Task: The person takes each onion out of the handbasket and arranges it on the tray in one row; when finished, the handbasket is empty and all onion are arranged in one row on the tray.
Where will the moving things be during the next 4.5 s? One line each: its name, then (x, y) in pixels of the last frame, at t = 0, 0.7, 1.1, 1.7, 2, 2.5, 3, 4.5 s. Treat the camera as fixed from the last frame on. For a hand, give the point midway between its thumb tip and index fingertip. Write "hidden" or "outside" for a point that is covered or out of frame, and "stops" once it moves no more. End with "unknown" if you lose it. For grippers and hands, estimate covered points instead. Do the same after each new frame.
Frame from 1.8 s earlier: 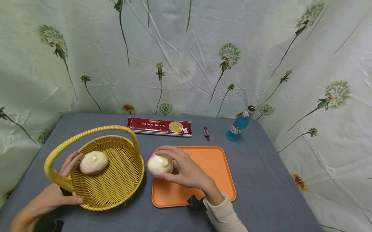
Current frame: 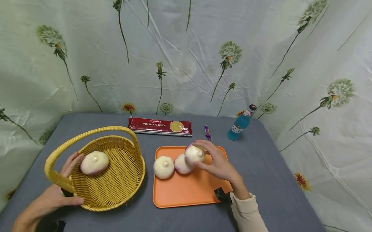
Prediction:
peeled white and purple onion: (195, 155) (200, 154) (203, 155) (204, 157) (205, 159) (204, 163) stops
right hand: (192, 155) (197, 153) (198, 155) (200, 157) (201, 158) (201, 161) stops

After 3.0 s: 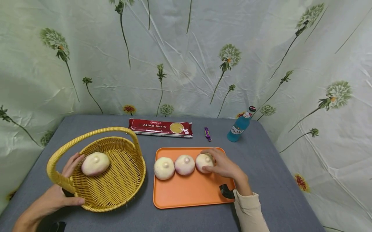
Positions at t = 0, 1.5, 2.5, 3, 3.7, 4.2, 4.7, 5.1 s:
right hand: (201, 161) (200, 162) (200, 162) (199, 160) (185, 161) (168, 166) (148, 174) (133, 175)

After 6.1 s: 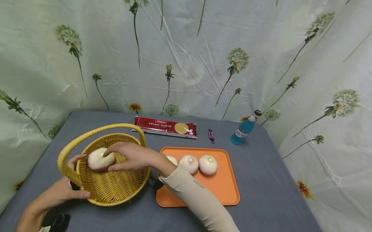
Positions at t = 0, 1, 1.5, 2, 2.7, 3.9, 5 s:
peeled white and purple onion: (101, 159) (100, 161) (102, 166) (105, 169) (105, 166) (117, 176) (151, 165)
right hand: (102, 164) (96, 163) (96, 169) (97, 171) (96, 169) (108, 179) (145, 166)

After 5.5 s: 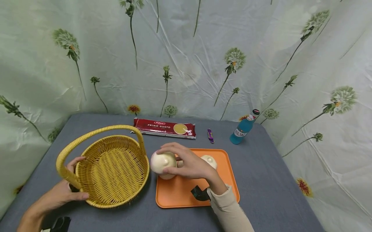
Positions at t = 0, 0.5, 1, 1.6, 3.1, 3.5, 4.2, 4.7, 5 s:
peeled white and purple onion: (163, 162) (179, 160) (196, 159) (207, 155) (225, 154) (227, 156) (227, 161) stops
right hand: (157, 164) (174, 162) (193, 159) (204, 156) (223, 154) (225, 154) (225, 159) stops

